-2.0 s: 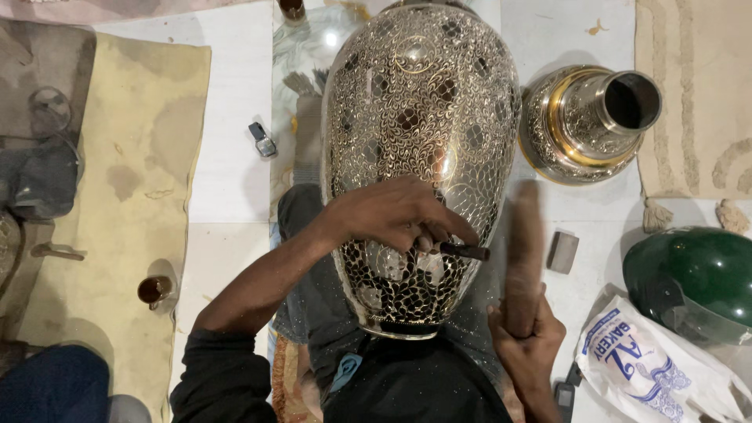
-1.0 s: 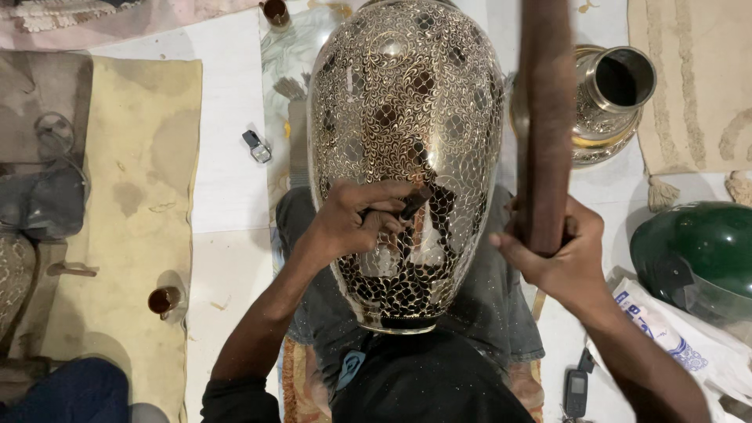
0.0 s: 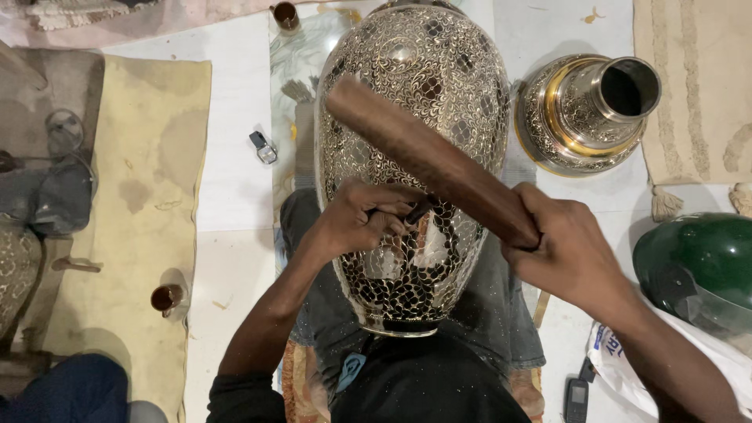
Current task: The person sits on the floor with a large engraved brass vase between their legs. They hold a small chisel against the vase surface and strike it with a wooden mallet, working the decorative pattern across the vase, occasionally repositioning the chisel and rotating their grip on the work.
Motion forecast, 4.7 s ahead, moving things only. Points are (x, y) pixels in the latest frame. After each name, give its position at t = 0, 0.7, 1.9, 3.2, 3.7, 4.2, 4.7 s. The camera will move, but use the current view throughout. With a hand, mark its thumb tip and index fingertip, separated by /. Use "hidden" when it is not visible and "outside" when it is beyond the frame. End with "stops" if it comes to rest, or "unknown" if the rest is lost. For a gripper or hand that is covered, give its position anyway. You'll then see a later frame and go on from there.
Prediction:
wooden mallet stick: (435, 162) (464, 185) (512, 252) (320, 282) (288, 284) (309, 294) (298, 286)
small metal chisel: (416, 213) (397, 185) (263, 262) (319, 309) (323, 307) stops
left hand: (370, 215)/(420, 196) (384, 202)/(405, 174) (284, 263)/(266, 240) (322, 304)/(317, 304) (327, 301)/(326, 301) (332, 298)/(333, 294) (329, 299)/(327, 289)
right hand: (501, 246)/(515, 226) (484, 270)/(488, 249) (466, 283)/(474, 278) (419, 313)/(405, 283) (390, 310)/(377, 286) (395, 305)/(384, 291) (386, 298)/(375, 285)

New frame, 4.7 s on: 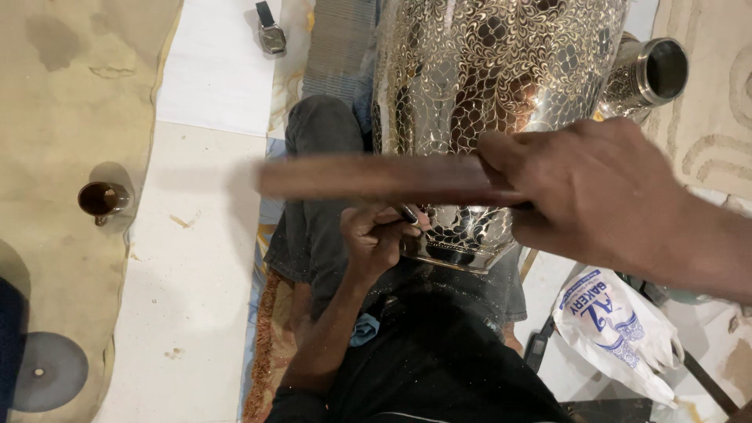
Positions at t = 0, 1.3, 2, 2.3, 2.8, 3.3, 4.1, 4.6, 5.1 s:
wooden mallet stick: (390, 180) (401, 177) (399, 189) (415, 184) (400, 120) (417, 109) (420, 114) (414, 187) (408, 188)
left hand: (410, 207)/(421, 190) (423, 213)/(422, 206) (411, 205)/(429, 199) (420, 212)/(428, 190) (415, 204)/(428, 185) (415, 209)/(426, 189) (421, 208)/(426, 190) (404, 206)/(424, 196) (401, 209)/(423, 198)
right hand: (526, 202)/(514, 186) (544, 207)/(535, 189) (529, 199)/(522, 186) (553, 206)/(548, 188) (525, 216)/(527, 186) (507, 212)/(520, 197) (526, 220)/(534, 196) (547, 219)/(545, 196) (530, 242)/(535, 221)

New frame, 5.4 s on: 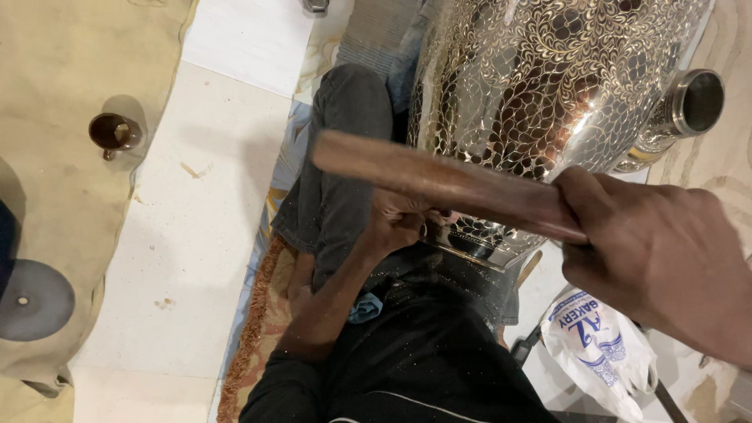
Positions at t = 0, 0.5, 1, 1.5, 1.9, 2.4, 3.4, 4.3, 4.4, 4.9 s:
wooden mallet stick: (451, 186) (441, 168) (454, 191) (446, 168) (445, 172) (448, 158) (495, 159) (470, 192) (469, 167) (469, 175)
small metal chisel: (445, 214) (445, 214) (444, 215) (444, 212) (445, 211) (447, 207) (460, 193) (461, 206) stops
left hand: (449, 193)/(465, 191) (430, 203)/(469, 187) (436, 217)/(462, 193) (440, 205)/(462, 190) (425, 228)/(464, 201) (438, 193)/(472, 176) (457, 192)/(472, 166) (446, 206)/(471, 205) (461, 196)/(478, 191) (456, 188)/(477, 191)
right hand: (580, 242)/(582, 227) (571, 239)/(571, 221) (579, 239)/(575, 219) (564, 241)/(565, 215) (559, 233)/(555, 212) (558, 237)/(559, 212) (556, 255)/(572, 229) (599, 259)/(604, 232) (591, 251)/(595, 216) (604, 243)/(601, 225)

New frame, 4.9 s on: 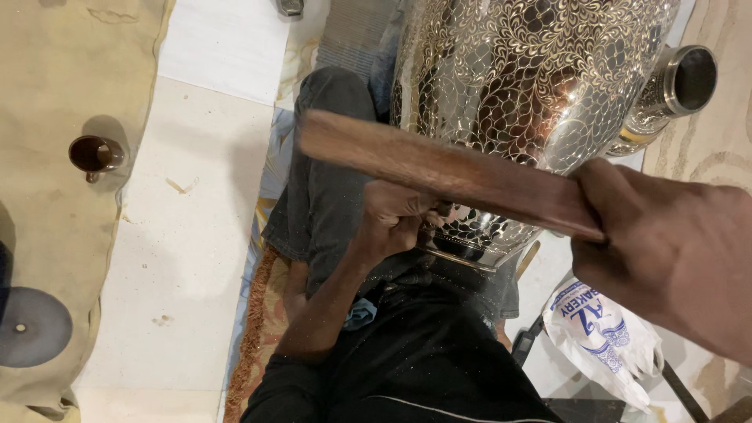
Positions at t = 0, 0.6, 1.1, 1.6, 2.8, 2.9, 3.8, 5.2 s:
wooden mallet stick: (451, 175) (441, 192) (452, 138) (442, 144) (451, 172) (444, 121) (449, 157) (480, 184)
small metal chisel: (443, 209) (445, 203) (446, 197) (443, 204) (442, 206) (446, 200) (441, 209) (419, 198)
left hand: (437, 191)/(457, 193) (427, 215)/(447, 203) (444, 189)/(459, 173) (430, 198)/(450, 189) (439, 192)/(459, 187) (430, 200)/(457, 183) (435, 203)/(466, 182) (422, 173)/(440, 182)
right hand: (591, 238)/(587, 219) (570, 242)/(566, 211) (580, 230)/(582, 205) (584, 233)/(582, 197) (590, 246)/(594, 216) (576, 239)/(584, 199) (574, 242)/(583, 211) (583, 263)/(590, 225)

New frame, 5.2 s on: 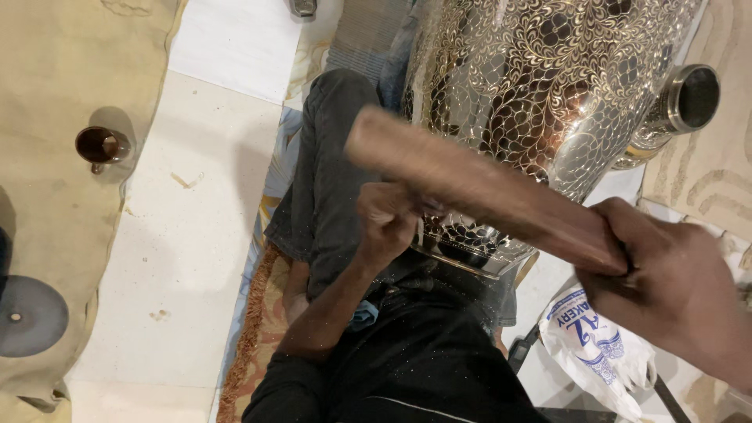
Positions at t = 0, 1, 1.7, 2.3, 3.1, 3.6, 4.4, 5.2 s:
wooden mallet stick: (488, 194) (491, 163) (483, 146) (463, 172) (516, 98) (539, 96) (469, 137) (470, 151)
small metal chisel: (430, 207) (461, 195) (465, 189) (460, 205) (473, 188) stops
left hand: (434, 182)/(453, 192) (459, 181)/(479, 173) (457, 184)/(478, 178) (452, 190)/(474, 189) (473, 183)/(491, 175) (470, 181)/(487, 169) (460, 178)/(487, 167) (465, 173)/(492, 171)
right hand: (587, 276)/(596, 239) (608, 244)/(615, 218) (595, 215)/(604, 200) (601, 240)/(605, 213) (598, 223)/(619, 192) (607, 220)/(618, 191) (597, 226)/(610, 197) (610, 228)/(618, 194)

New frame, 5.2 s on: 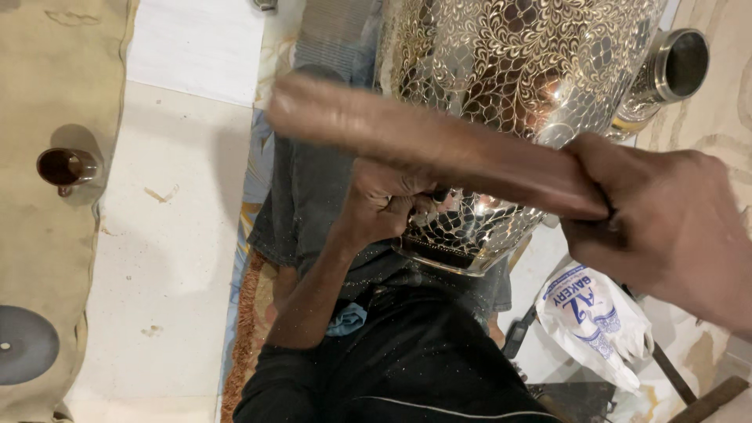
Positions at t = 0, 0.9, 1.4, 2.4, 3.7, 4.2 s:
wooden mallet stick: (437, 150) (486, 94) (467, 173) (459, 159) (462, 121) (477, 108)
small metal chisel: (439, 194) (449, 176) (443, 202) (445, 196) (436, 170) (456, 172)
left hand: (434, 173)/(455, 174) (435, 176)/(454, 168) (431, 188)/(452, 174) (432, 174)/(451, 174) (420, 166)/(447, 159) (441, 170)/(462, 165)
right hand: (582, 223)/(588, 188) (569, 208)/(582, 177) (604, 233)/(599, 192) (587, 227)/(589, 190) (585, 225)/(592, 189) (562, 218)/(567, 174)

